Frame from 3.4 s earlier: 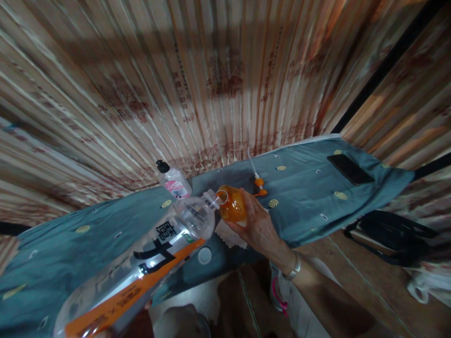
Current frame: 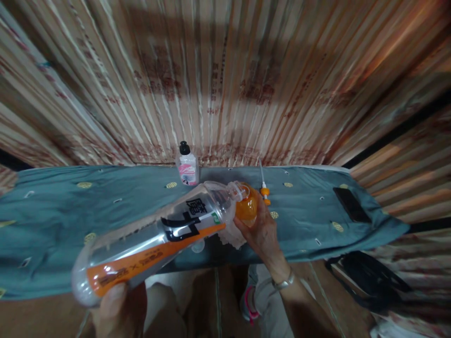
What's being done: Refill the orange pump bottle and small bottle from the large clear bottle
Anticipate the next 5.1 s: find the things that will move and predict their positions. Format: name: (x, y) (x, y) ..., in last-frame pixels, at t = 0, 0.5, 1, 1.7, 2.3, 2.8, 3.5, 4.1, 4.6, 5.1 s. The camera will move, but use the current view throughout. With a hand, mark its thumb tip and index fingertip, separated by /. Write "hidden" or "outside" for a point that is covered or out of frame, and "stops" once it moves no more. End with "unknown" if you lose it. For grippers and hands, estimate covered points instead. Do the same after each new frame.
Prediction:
large clear bottle with orange label: (155, 240) (156, 241) (159, 240) (164, 233) (167, 234) (166, 237) (168, 237) (170, 235) stops
left hand: (126, 269)/(121, 243) (131, 267)/(124, 240) (138, 261)/(131, 242) (140, 261)/(129, 248) (147, 261)/(132, 242) (148, 270)/(133, 248) (149, 271)/(134, 248) (151, 272)/(137, 243) (153, 268)/(137, 246) (154, 270)/(136, 247)

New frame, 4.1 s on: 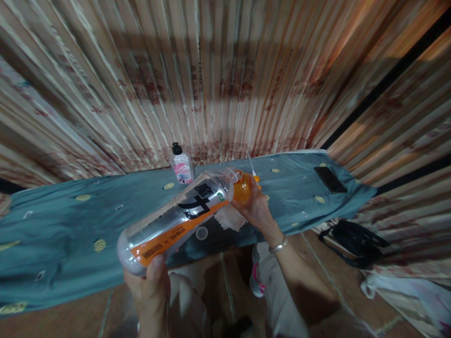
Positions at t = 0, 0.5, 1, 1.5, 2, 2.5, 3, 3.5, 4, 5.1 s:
left hand: (167, 246)/(149, 232) (168, 244)/(149, 234) (169, 245)/(149, 235) (172, 247)/(147, 224) (171, 245)/(146, 225) (170, 248)/(146, 228) (168, 246)/(149, 227) (165, 251)/(144, 224) (160, 259)/(145, 225) (161, 255)/(143, 225)

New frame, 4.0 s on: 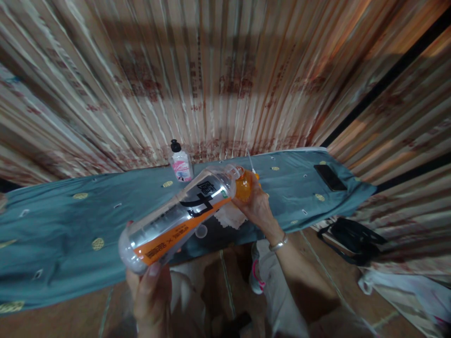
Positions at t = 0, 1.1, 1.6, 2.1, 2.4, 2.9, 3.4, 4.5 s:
left hand: (158, 258)/(143, 224) (159, 254)/(141, 224) (160, 254)/(144, 227) (161, 253)/(145, 227) (160, 254)/(142, 226) (161, 254)/(143, 229) (157, 258)/(135, 229) (158, 256)/(137, 229)

